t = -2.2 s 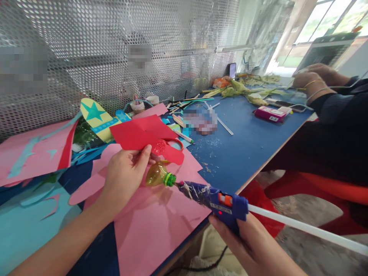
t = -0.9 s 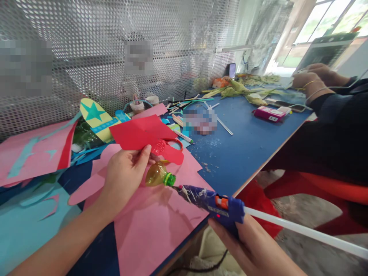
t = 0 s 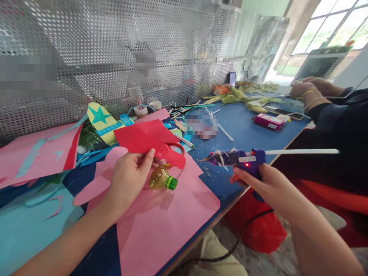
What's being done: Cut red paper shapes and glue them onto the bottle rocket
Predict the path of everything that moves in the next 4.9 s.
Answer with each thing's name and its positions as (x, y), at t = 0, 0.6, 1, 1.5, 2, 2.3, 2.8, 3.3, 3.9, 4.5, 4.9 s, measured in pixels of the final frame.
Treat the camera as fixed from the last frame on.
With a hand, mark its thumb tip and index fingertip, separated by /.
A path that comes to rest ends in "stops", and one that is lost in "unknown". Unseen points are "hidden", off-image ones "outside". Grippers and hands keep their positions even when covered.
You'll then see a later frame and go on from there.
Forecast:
blue hot glue gun: (241, 160) (222, 151) (226, 157) stops
red paper propeller: (167, 155) (165, 154) (165, 160) (188, 153) (192, 156) (191, 156) (187, 154) (185, 153) (179, 146) (168, 139) (160, 144)
pink paper-covered bottle rocket: (138, 169) (138, 169) (138, 169) (138, 169) (146, 164) (150, 165) (152, 168) (151, 167) (151, 167) (147, 163) (136, 152)
left hand: (157, 149)/(159, 164) (153, 146)/(157, 162) (156, 151)/(153, 173) (153, 196)/(165, 157) (153, 178)/(156, 151) (154, 177)/(155, 154) (158, 179)/(157, 160) (157, 178)/(157, 164) (157, 176)/(160, 157) (157, 172)/(156, 149) (145, 163)/(146, 134)
right hand: (233, 169)/(234, 181) (221, 149)/(238, 162) (177, 170)/(173, 165) (193, 162)/(193, 157) (199, 161)/(196, 162) (197, 158)/(191, 159) (193, 157)/(183, 156) (191, 159)/(183, 156) (187, 163)/(181, 143) (180, 168)/(171, 141) (167, 131)/(163, 128)

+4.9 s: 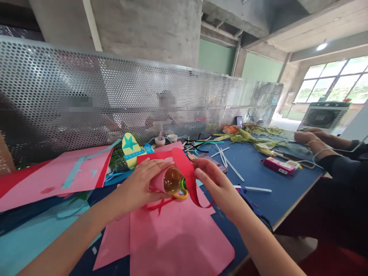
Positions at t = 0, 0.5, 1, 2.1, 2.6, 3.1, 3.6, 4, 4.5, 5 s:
red paper propeller: (189, 176) (186, 182) (184, 206) (164, 211) (166, 224) (159, 221) (119, 202) (132, 223) (165, 215) (162, 202)
pink paper-covered bottle rocket: (161, 179) (157, 181) (159, 172) (158, 166) (161, 175) (157, 169) (149, 153) (155, 160) (156, 168) (163, 163)
left hand: (171, 190)/(175, 165) (165, 195)/(174, 169) (162, 186)/(174, 164) (160, 160)/(173, 176) (172, 167)/(176, 180) (162, 172)/(170, 178) (157, 171)/(144, 152) (159, 180)/(156, 163) (148, 158)/(152, 166) (152, 159)/(156, 165)
right hand: (197, 168)/(190, 164) (183, 191)/(183, 182) (181, 205)/(180, 194) (192, 207)/(199, 170) (169, 218)/(172, 217) (182, 192)/(184, 196) (152, 167)/(157, 162) (162, 164)/(159, 165) (165, 164)/(154, 168) (170, 159)/(162, 164)

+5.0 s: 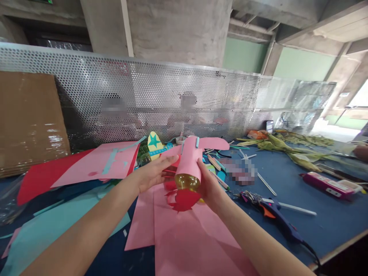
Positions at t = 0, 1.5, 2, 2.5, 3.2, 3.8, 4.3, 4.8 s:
red paper propeller: (185, 199) (165, 206) (170, 200) (175, 186) (175, 188) (170, 210) (170, 211) (155, 213)
pink paper-covered bottle rocket: (190, 161) (174, 160) (173, 157) (165, 155) (166, 157) (178, 168) (173, 169) (168, 172)
left hand: (180, 156)/(181, 162) (170, 157)/(172, 157) (169, 153)/(172, 153) (162, 150)/(167, 153) (163, 151)/(166, 152) (178, 164)/(181, 168) (171, 161)/(171, 164) (168, 158)/(171, 163)
right hand: (196, 158)/(186, 162) (190, 164)/(184, 170) (185, 173)/(185, 173) (172, 189)/(179, 170) (184, 173)/(180, 173) (178, 178)/(180, 180) (175, 181)/(178, 181) (172, 183)/(176, 182)

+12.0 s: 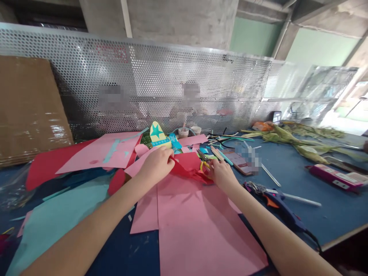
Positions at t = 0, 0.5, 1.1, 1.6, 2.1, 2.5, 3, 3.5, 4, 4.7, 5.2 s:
red paper sheet: (187, 165) (186, 168) (186, 163) (187, 156) (198, 194) (201, 238) (201, 228) (196, 218) (195, 216) stops
scissors with red and yellow handles: (206, 161) (214, 168) stops
left hand: (168, 161)/(174, 164) (164, 172)/(171, 177) (172, 154)/(176, 156) (158, 161)/(163, 153) unknown
right hand: (211, 165)/(209, 165) (198, 182)/(190, 186) (197, 162)/(194, 153) (198, 151)/(196, 153) (220, 194)/(212, 192) (238, 226)/(223, 232) (232, 244)/(230, 247) (227, 229)/(228, 216) (225, 224)/(227, 215) (224, 225)/(226, 225) (223, 225)/(225, 226)

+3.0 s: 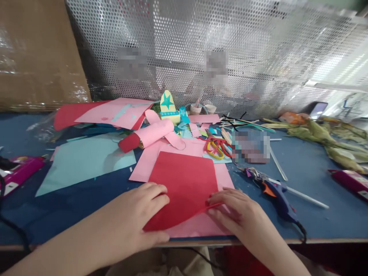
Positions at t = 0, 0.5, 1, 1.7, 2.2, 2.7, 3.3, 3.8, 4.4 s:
red paper sheet: (185, 188) (184, 181) (183, 179) stops
left hand: (161, 238)/(169, 204) (157, 188)/(159, 184) (153, 184)/(154, 174) (153, 181)/(157, 176) (157, 182)/(154, 172) (158, 184)/(155, 172) (161, 186)/(155, 174) (158, 185)/(155, 174) (149, 183)/(149, 167)
right hand: (211, 207)/(209, 209) (210, 196)/(215, 188) (210, 193)/(215, 187) (209, 193)/(211, 194) (208, 193)/(210, 195) (210, 193)/(211, 194) (211, 195)/(210, 195) (212, 195)/(214, 198) (213, 196)/(217, 179)

